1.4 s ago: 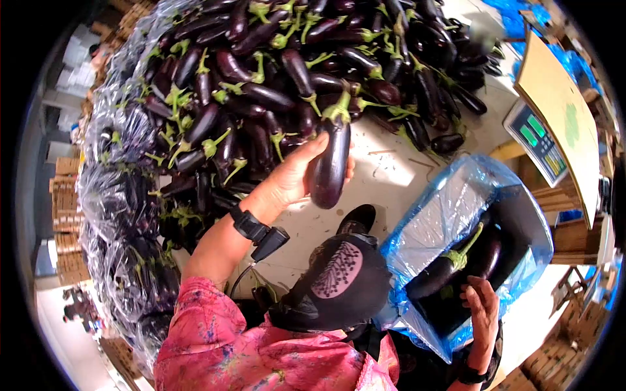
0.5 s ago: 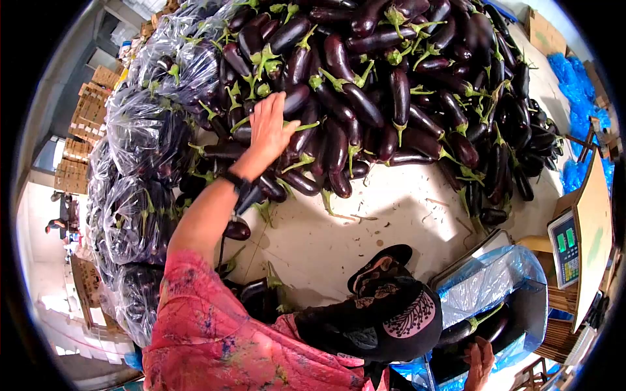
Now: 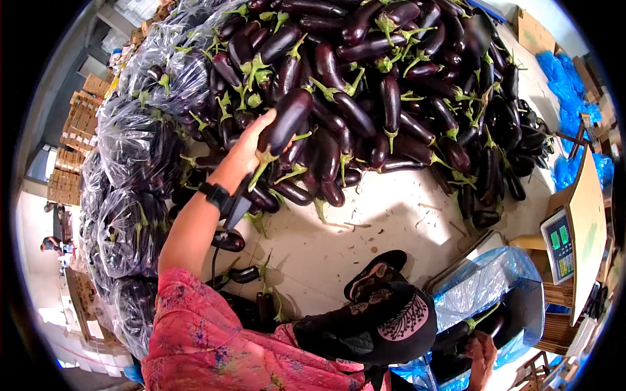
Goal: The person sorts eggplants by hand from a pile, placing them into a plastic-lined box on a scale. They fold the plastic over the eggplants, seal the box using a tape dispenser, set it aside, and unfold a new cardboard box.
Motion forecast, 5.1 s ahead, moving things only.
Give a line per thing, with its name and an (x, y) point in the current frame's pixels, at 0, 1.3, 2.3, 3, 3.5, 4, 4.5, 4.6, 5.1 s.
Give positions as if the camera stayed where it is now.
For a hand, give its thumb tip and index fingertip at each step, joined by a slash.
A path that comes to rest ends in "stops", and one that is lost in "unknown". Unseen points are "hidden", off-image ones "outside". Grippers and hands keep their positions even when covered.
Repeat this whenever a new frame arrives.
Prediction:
short plump eggplant: (285, 123) (468, 364) (454, 350) (482, 243) (346, 221) stops
long purple eggplant: (354, 113) (354, 113) (354, 113) (354, 113) (354, 113) (357, 120) (479, 283) (488, 333) (466, 349)
left hand: (271, 110)/(290, 121) (466, 358)/(472, 373) (457, 358)/(464, 362) (465, 263)/(484, 234) (348, 224)/(352, 208) (347, 124)/(357, 108) (479, 262)/(507, 266) (497, 307)/(515, 324) (461, 347)/(479, 352)
right hand: (477, 341)/(477, 334) (473, 371)/(476, 367) (500, 320)/(500, 311) (494, 361)/(498, 352) (476, 347)/(480, 338) (475, 354)/(477, 345) (474, 371)/(479, 365) (471, 375)/(477, 368) (452, 378)/(461, 374)

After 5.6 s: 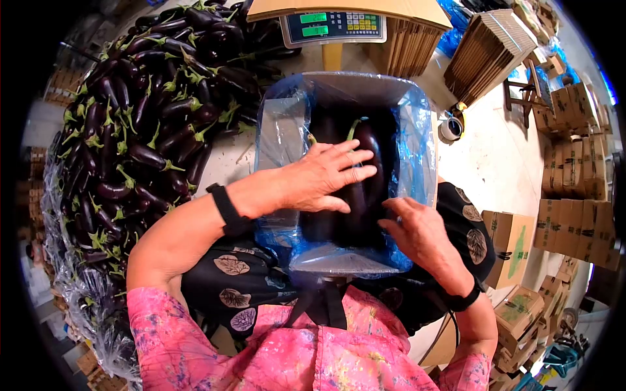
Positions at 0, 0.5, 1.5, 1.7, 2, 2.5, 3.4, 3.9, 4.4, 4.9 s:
blue plastic liner bag: (347, 178) (347, 178) (347, 161) (340, 182) (335, 195) (361, 205) (374, 197) (372, 181) (372, 177) (358, 185)
left hand: (343, 205)/(371, 171) (277, 79)/(266, 62) (280, 69)/(285, 66) (262, 120)/(270, 114) (241, 132)/(241, 96) (285, 220)/(295, 220) (334, 197)/(335, 195) (355, 238)/(394, 204) (371, 175)/(376, 168) (384, 160)/(404, 148)
right hand: (385, 222)/(390, 208) (423, 120)/(433, 104) (423, 91)/(424, 88) (410, 170)/(406, 162) (413, 200)/(414, 171) (429, 201)/(415, 202) (442, 239)/(438, 238) (442, 213)/(437, 216) (426, 223)/(437, 218) (376, 218)/(376, 214)

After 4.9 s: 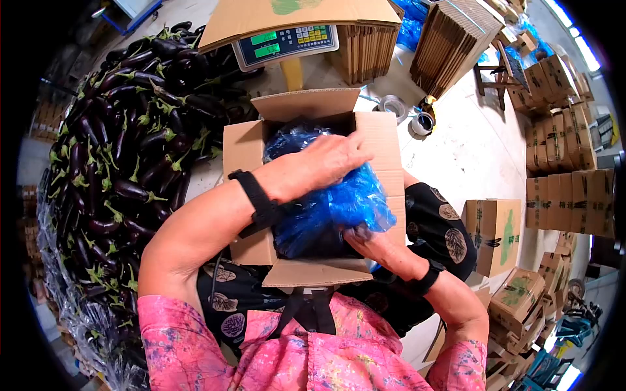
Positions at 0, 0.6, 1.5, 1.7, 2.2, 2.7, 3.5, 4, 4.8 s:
blue plastic liner bag: (328, 195) (310, 181) (313, 189) (311, 187) (300, 209) (310, 197) (305, 198) (302, 194) (301, 207)
left hand: (343, 170)/(362, 156) (340, 224)/(338, 217) (320, 209)/(329, 203) (335, 213)/(335, 207) (340, 176)/(340, 164) (317, 154)/(322, 154) (312, 171)/(304, 170) (282, 109)/(298, 89) (293, 180)/(302, 155)
right hand: (341, 229)/(341, 224) (331, 175)/(332, 174) (340, 170)/(320, 157) (338, 172)/(322, 162) (319, 194)/(310, 180) (331, 210)/(333, 199) (327, 191)/(316, 167) (297, 191)/(300, 159) (304, 206)/(312, 172)

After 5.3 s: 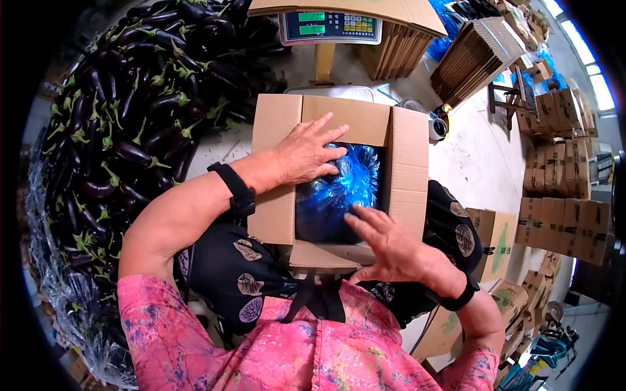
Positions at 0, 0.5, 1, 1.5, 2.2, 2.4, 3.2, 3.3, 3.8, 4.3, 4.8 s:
cardboard box: (338, 179) (341, 174) (326, 172) (315, 159) (335, 160) (337, 161) (347, 162) (345, 164) (343, 164) (348, 163) (338, 162)
yellow tape dispenser: hidden hidden hidden hidden hidden hidden (432, 204) (425, 201) (430, 205) (457, 171) (408, 133)
left hand: (333, 174)/(344, 153) (332, 206)/(349, 155) (329, 209)/(349, 154) (273, 112)/(270, 96) (354, 136)/(355, 95) (353, 124)/(355, 89) (376, 113)/(385, 92) (374, 113)/(382, 92) (374, 113)/(378, 91) (381, 106)/(379, 75) (382, 83)/(378, 99)
right hand: (352, 276)/(351, 217) (353, 216)/(364, 193) (365, 232)/(387, 188) (334, 236)/(345, 180) (333, 235)/(341, 182) (367, 252)/(376, 200) (436, 223)/(449, 207) (428, 219)/(441, 201) (427, 208)/(439, 204) (450, 185)/(463, 158) (400, 160)/(419, 118)

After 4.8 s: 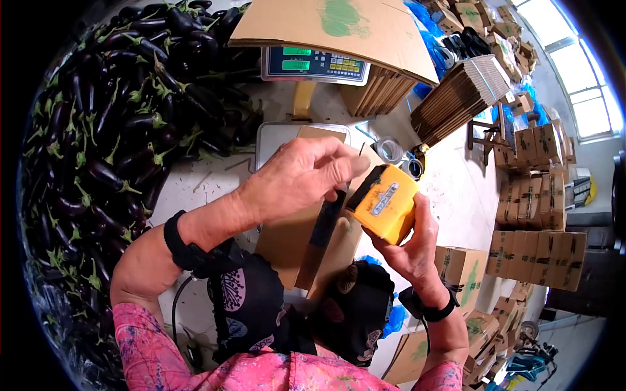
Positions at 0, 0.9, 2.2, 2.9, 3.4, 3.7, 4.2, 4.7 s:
cardboard box: (311, 220) (311, 220) (308, 200) (326, 206) (329, 207) (333, 202) (321, 208) (306, 190)
yellow tape dispenser: (384, 203) (338, 224) (333, 218) (331, 217) (378, 234) (385, 240) (380, 238) (315, 192)
left hand: (365, 165)/(357, 173) (224, 164)/(223, 182) (281, 175)/(284, 168) (348, 164)/(352, 145) (348, 161)/(350, 146) (344, 159)/(354, 144) (269, 205)/(278, 211) (241, 146)/(245, 143)
right hand: (373, 230)/(399, 189) (356, 246)/(358, 206) (351, 234)/(349, 194) (359, 236)/(353, 199) (393, 248)/(396, 221) (388, 251)/(396, 231) (382, 251)/(390, 227) (342, 211)/(345, 186)

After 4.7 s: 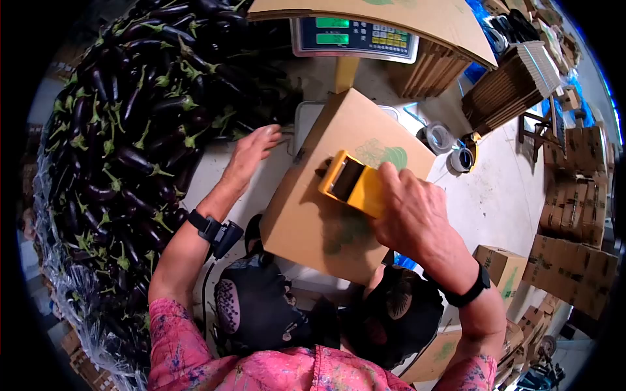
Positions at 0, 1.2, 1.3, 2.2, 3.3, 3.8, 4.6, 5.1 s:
cardboard box: (342, 186) (341, 181) (349, 186) (309, 180) (323, 175) (327, 176) (363, 213) (329, 197)
yellow tape dispenser: (354, 186) (400, 220) (413, 227) (296, 157) (420, 240) (375, 193) (447, 209) (432, 187)
left hand: (272, 129)/(278, 126) (302, 139)/(311, 145) (309, 143)/(320, 151) (282, 152)/(287, 127) (276, 120)/(274, 131) (279, 123)/(286, 128) (296, 181)/(296, 164) (264, 162)/(272, 169)
right hand: (384, 211)/(390, 182) (402, 232)/(411, 208) (416, 239)/(425, 215) (327, 181)/(338, 155) (421, 254)/(433, 238) (372, 197)/(373, 192) (456, 206)/(441, 195) (443, 193)/(426, 174)

